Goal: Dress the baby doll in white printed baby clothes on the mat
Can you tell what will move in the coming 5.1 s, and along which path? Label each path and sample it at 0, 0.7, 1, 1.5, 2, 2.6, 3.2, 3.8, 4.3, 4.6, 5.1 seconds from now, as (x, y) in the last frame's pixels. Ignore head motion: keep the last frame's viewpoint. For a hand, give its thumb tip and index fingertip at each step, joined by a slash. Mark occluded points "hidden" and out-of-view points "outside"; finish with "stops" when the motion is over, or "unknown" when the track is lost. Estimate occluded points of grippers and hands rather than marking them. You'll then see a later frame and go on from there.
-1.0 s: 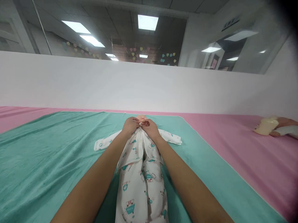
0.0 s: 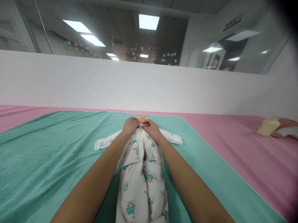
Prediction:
left hand: (140, 125)/(139, 121) (141, 125)/(140, 120) (141, 125)/(141, 122) (143, 123)/(142, 123) (140, 125)/(144, 124) (140, 124)/(141, 124) (139, 123)/(140, 122) (140, 133)/(141, 133) (141, 135)/(143, 132) (142, 132)/(143, 133) (142, 133)/(141, 132)
right hand: (142, 127)/(143, 123) (143, 127)/(144, 123) (143, 126)/(144, 123) (144, 126)/(145, 123) (145, 126)/(145, 123) (147, 126)/(143, 125) (143, 125)/(145, 128) (144, 134)/(148, 138) (146, 133)/(145, 133) stops

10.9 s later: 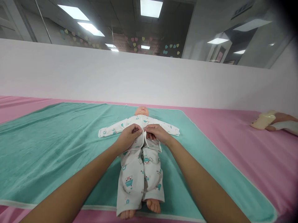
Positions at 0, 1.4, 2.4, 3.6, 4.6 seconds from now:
left hand: (142, 130)/(142, 132) (142, 131)/(142, 132) (139, 136)/(142, 132) (130, 127)/(132, 122) (106, 125)/(104, 122)
right hand: (144, 128)/(146, 135) (143, 134)/(145, 137) (143, 138)/(144, 135) (153, 123)/(154, 127) (176, 129)/(180, 133)

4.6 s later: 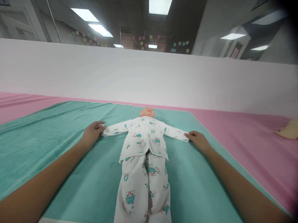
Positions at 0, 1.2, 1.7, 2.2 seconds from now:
left hand: (107, 126)/(106, 123) (101, 130)/(98, 123) (110, 130)/(110, 124) (131, 155)/(133, 153)
right hand: (185, 134)/(189, 138) (192, 134)/(193, 131) (174, 139)/(174, 129) (156, 198)/(162, 189)

